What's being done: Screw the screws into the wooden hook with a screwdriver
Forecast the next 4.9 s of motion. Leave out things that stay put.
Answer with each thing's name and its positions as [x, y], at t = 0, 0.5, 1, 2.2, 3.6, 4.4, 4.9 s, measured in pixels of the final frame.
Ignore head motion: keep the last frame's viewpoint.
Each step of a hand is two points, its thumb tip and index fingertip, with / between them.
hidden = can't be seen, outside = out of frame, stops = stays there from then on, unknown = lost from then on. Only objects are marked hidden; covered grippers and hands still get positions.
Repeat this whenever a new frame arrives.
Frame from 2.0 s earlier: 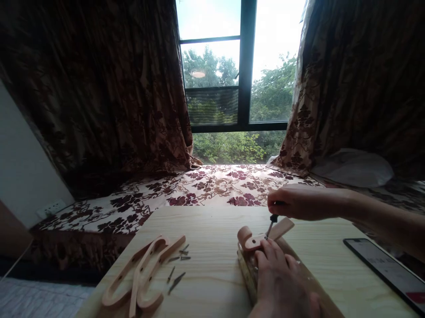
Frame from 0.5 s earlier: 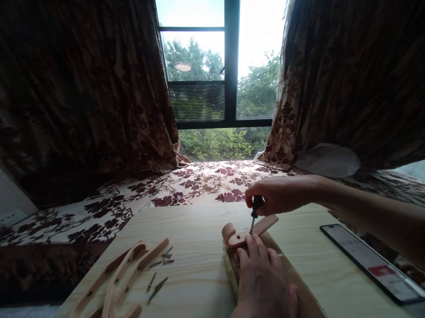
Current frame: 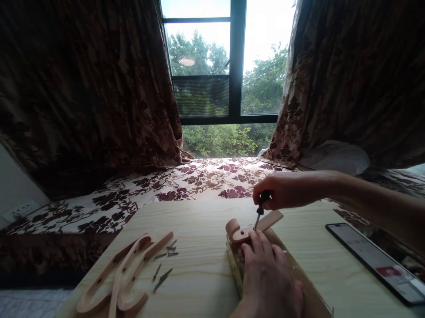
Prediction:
left hand: [300, 280]/[275, 244] [303, 282]/[275, 245] [302, 286]/[276, 246] [302, 287]/[277, 246] [301, 285]/[276, 245] [300, 284]/[276, 245] [302, 290]/[278, 246]

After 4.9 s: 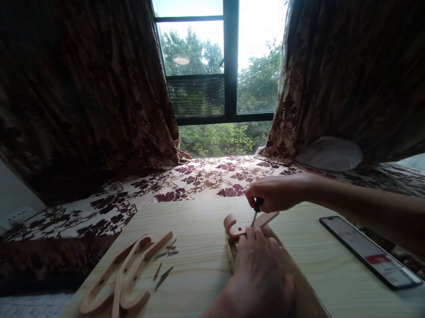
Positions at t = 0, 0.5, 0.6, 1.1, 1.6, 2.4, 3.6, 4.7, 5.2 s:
black-handled screwdriver: [256, 208] [257, 208] [259, 208] [261, 212] [261, 211] [260, 212] [263, 214] [261, 212] [263, 211]
curved wooden hook: [248, 228] [249, 228] [248, 229] [252, 233] stops
left hand: [295, 281]/[274, 241] [300, 288]/[273, 244] [301, 291]/[273, 245] [274, 261]/[274, 254] [275, 258]/[273, 253] [278, 261]/[277, 253] [277, 260]/[275, 248] [302, 283]/[275, 246] [314, 294]/[275, 247]

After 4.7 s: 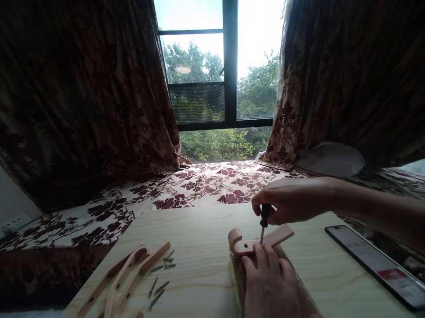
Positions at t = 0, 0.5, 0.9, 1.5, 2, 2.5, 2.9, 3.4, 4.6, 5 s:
left hand: [311, 303]/[280, 259] [325, 316]/[280, 260] [305, 295]/[282, 261] outside/[281, 261] [322, 314]/[283, 260] outside/[282, 261] outside/[283, 261] [313, 306]/[283, 261] [280, 274]/[278, 262] [283, 275]/[279, 261]
right hand: [274, 221]/[261, 220] [275, 218]/[262, 217] [272, 220]/[263, 217] [276, 218]/[265, 221] [275, 217]/[265, 222] [277, 219]/[268, 223] [272, 224]/[267, 218] [266, 222]/[270, 221] [278, 223]/[260, 219] [265, 222]/[263, 218]

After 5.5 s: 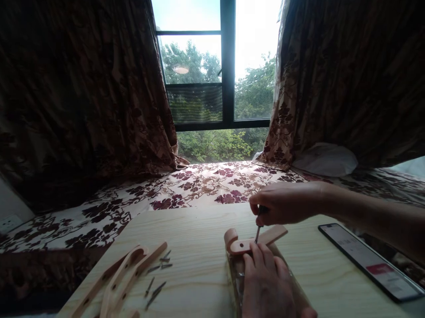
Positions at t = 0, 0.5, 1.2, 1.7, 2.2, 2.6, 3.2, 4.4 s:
left hand: [310, 301]/[275, 258] [319, 313]/[277, 258] [321, 317]/[280, 259] [321, 315]/[279, 258] [319, 315]/[278, 257] [320, 313]/[279, 255] [322, 316]/[279, 257] [278, 272]/[276, 259]
right hand: [264, 221]/[259, 218] [264, 221]/[261, 216] [266, 217]/[259, 218] [270, 218]/[264, 218] [266, 221]/[259, 215] [266, 221]/[266, 225] stops

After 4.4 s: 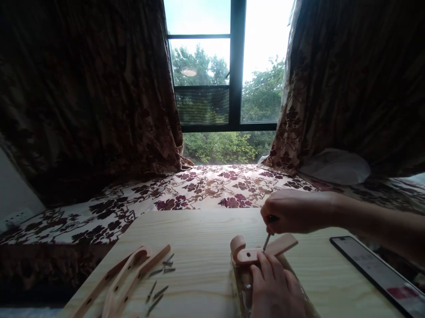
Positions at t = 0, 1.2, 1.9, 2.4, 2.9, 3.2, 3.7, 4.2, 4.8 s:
left hand: [286, 284]/[284, 268] [286, 286]/[283, 268] outside/[285, 266] outside/[289, 269] outside/[291, 270] outside/[289, 267] outside/[288, 267] unknown
right hand: [272, 226]/[275, 231] [274, 225]/[270, 221] [276, 226]/[269, 226] [280, 225]/[269, 225] [278, 227]/[272, 223] [269, 225]/[277, 226] [276, 227]/[272, 233] [272, 225]/[269, 232] [271, 224]/[269, 232]

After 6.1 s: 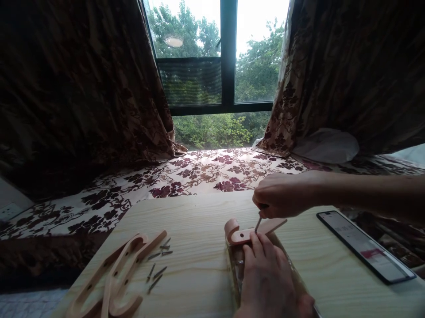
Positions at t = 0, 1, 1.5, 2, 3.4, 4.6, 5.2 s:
black-handled screwdriver: [260, 216] [260, 216] [264, 211] [262, 217] [258, 219] [263, 219] [275, 209]
left hand: [314, 298]/[275, 246] [292, 279]/[275, 247] [295, 276]/[275, 247] [302, 290]/[275, 247] [316, 303]/[275, 247] [280, 290]/[269, 258] [245, 228]/[242, 228]
right hand: [265, 212]/[269, 213] [258, 216]/[263, 217] [273, 210]/[272, 217] [273, 213]/[274, 222] [263, 217]/[262, 220] [269, 217]/[264, 220] [281, 212]/[275, 214]

